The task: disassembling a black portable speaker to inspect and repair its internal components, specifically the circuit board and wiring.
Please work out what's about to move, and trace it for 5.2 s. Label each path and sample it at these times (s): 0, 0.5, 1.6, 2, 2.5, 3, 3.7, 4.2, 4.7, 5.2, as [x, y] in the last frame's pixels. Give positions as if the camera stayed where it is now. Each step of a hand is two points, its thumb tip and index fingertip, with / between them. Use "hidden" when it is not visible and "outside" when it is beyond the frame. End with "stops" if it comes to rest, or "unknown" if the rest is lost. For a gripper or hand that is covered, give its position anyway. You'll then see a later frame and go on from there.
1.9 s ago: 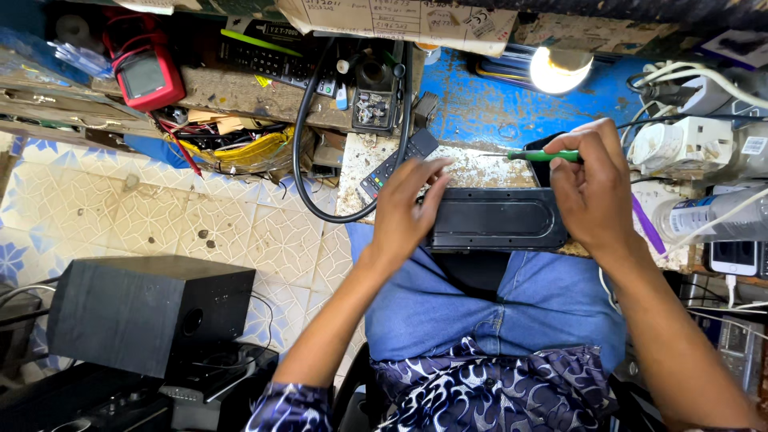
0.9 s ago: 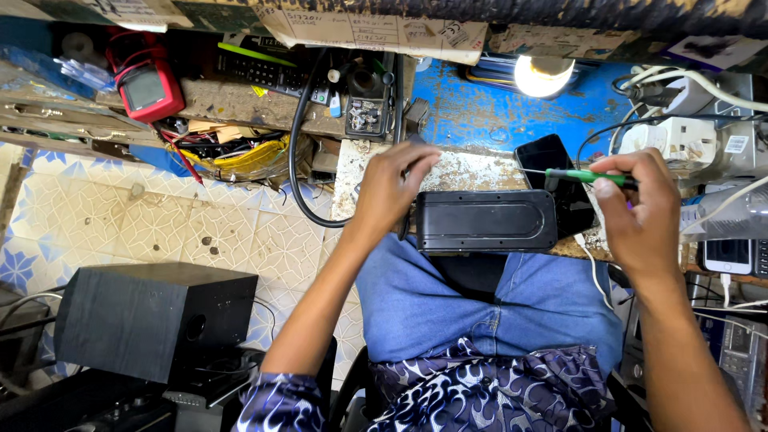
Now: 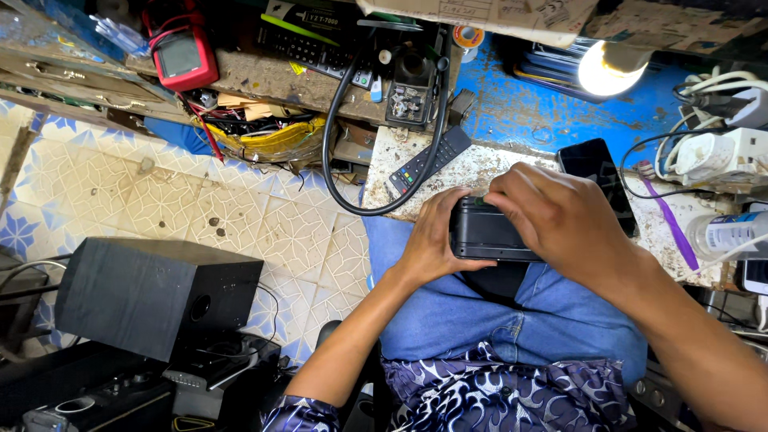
green-handled screwdriver: [484, 200] hidden [459, 211] [463, 212] [467, 215] [473, 218] [469, 225] [462, 222] [520, 184] [551, 161]
black portable speaker body: [502, 234] [484, 236] [477, 245] [474, 245] [477, 242] [489, 242] [477, 243] [478, 243] [521, 238] [523, 229]
black speaker back cover: [499, 227] [480, 230] [471, 244] [469, 244] [472, 238] [487, 235] [471, 240] [474, 239] [521, 232] [525, 220]
left hand: [491, 265]/[466, 193] [490, 264]/[461, 193] [488, 268]/[460, 197] [486, 270]/[462, 199] [487, 268]/[462, 197] [486, 268]/[463, 199] [486, 267]/[465, 200] [486, 267]/[465, 199] [490, 271]/[466, 195] [494, 231]/[475, 176]
right hand: [489, 201]/[503, 198] [464, 203]/[479, 205] [464, 229]/[460, 219] [466, 241]/[464, 220] [453, 236]/[482, 227] [491, 234]/[489, 228] [474, 249]/[478, 243] [481, 249]/[477, 239] [544, 196]/[542, 182] [567, 169]/[562, 162]

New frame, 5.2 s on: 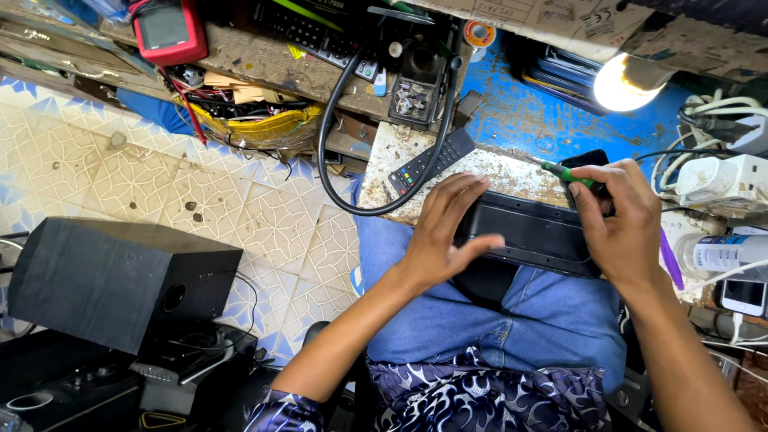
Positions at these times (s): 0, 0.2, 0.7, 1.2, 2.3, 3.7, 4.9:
green-handled screwdriver: [562, 173] [564, 172] [567, 170] [597, 178] [536, 260] hidden hidden
black portable speaker body: [528, 240] [534, 239] [534, 239] [534, 239] [513, 229] [534, 231] [503, 217]
black speaker back cover: [530, 232] [535, 232] [535, 232] [535, 232] [515, 221] [540, 223] [506, 208]
left hand: [502, 242]/[486, 184] [512, 167]/[517, 161] [512, 149]/[514, 157] [524, 153]/[514, 157] [494, 269]/[474, 188] [490, 264]/[478, 195] [485, 267]/[477, 193]
right hand: [577, 183]/[573, 174] [579, 184]/[575, 175] [573, 179]/[570, 168] [620, 189]/[613, 184] [522, 269]/[520, 255] [480, 268]/[496, 261] [474, 261]/[503, 257]

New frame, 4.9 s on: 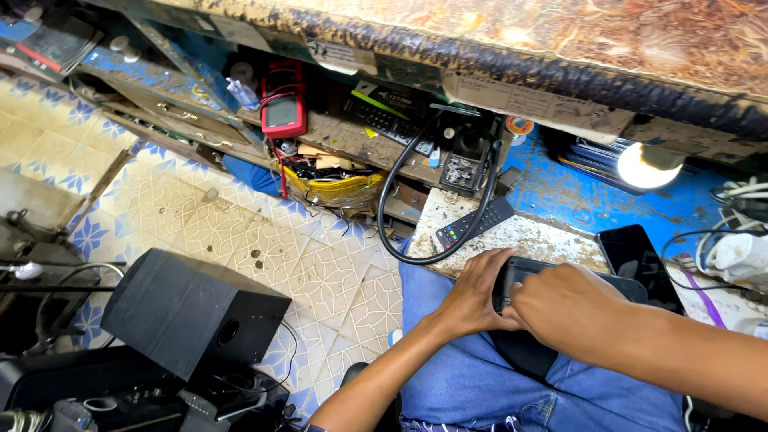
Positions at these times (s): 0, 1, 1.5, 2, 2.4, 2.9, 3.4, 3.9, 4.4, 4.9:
green-handled screwdriver: hidden [584, 263] [579, 278] [575, 292] [588, 281] [618, 269] hidden hidden hidden hidden
black portable speaker body: [540, 278] [554, 290] [539, 295] [510, 285] [512, 295] [508, 282] [506, 276] [502, 276] [505, 280] [511, 283]
black speaker back cover: [542, 270] [555, 284] [549, 281] [533, 272] [546, 271] [572, 255] [616, 262] [612, 275] [593, 264] [582, 261]
left hand: [521, 322]/[514, 251] [526, 322]/[504, 247] [513, 308]/[489, 234] [521, 303]/[509, 269] [518, 297]/[508, 259] [495, 285]/[522, 254] [483, 276]/[517, 251] [475, 266]/[511, 252] [483, 282]/[494, 263] [492, 282]/[491, 259]
right hand: [510, 313]/[538, 312] [612, 281]/[601, 270] [564, 342]/[563, 262] [537, 323]/[543, 261] [553, 311]/[554, 252] [596, 288]/[584, 243] [652, 283]/[619, 296] [656, 295]/[611, 286] [621, 270]/[599, 286] [617, 255]/[614, 280]

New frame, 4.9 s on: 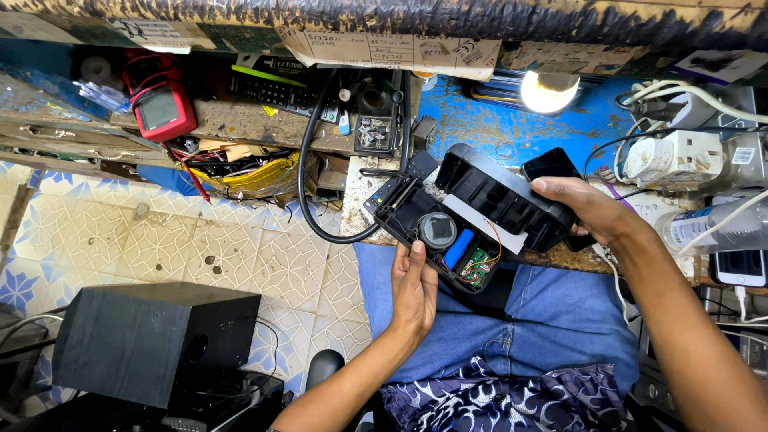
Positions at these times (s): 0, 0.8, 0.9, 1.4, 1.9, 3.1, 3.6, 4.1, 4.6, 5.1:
green-handled screwdriver: hidden [567, 199] [567, 198] [558, 194] [562, 190] [554, 243] [531, 238] [534, 234] [517, 241] [523, 238]
black portable speaker body: [439, 238] [457, 236] [460, 234] [463, 230] [469, 223] [459, 211] [458, 212] [457, 211] [461, 213] [463, 217]
black speaker back cover: [504, 198] [511, 204] [512, 198] [508, 188] [515, 185] [510, 179] stops
left hand: [419, 243]/[417, 218] [443, 243]/[434, 218] [441, 242]/[416, 214] [446, 241]/[411, 209] [445, 241]/[427, 208] [461, 266]/[461, 264] [470, 273]/[481, 246] stops
right hand: [536, 183]/[539, 208] [543, 209]/[553, 197] [543, 205]/[553, 195] [542, 191]/[544, 186] [551, 187]/[555, 186] [559, 258]/[558, 244] [532, 239]/[534, 234] [528, 234]/[531, 230] [520, 245]/[543, 246] [528, 243]/[539, 241]

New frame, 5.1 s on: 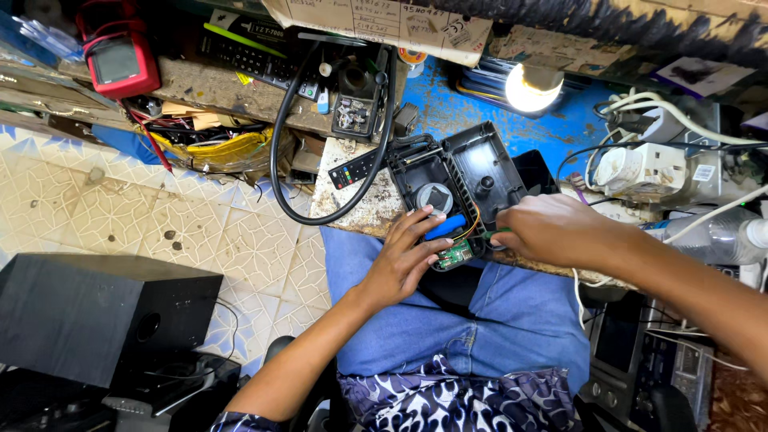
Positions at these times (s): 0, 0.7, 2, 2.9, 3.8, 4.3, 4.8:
right hand: [498, 239]/[510, 237] [490, 236]/[494, 234] [501, 230]/[493, 225] [500, 231]/[488, 224] [495, 248]/[486, 249] [504, 251]/[487, 250] [480, 241]/[476, 238]

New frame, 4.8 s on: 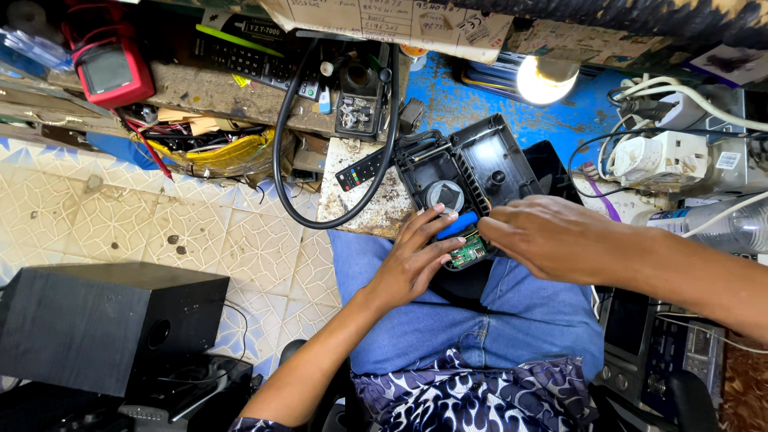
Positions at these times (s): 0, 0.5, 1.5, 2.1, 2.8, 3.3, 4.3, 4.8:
left hand: [450, 257]/[465, 242] [451, 257]/[466, 242] [450, 257]/[465, 242] [449, 257]/[464, 243] [443, 255]/[455, 231] [431, 247]/[445, 228] [441, 252]/[451, 231] [448, 258]/[454, 233]
right hand: [496, 243]/[490, 239] [495, 242]/[507, 229] [491, 233]/[488, 220] [493, 237]/[501, 213] [499, 241]/[495, 240] [509, 237]/[506, 236] [500, 238]/[512, 224] [495, 235]/[500, 225]

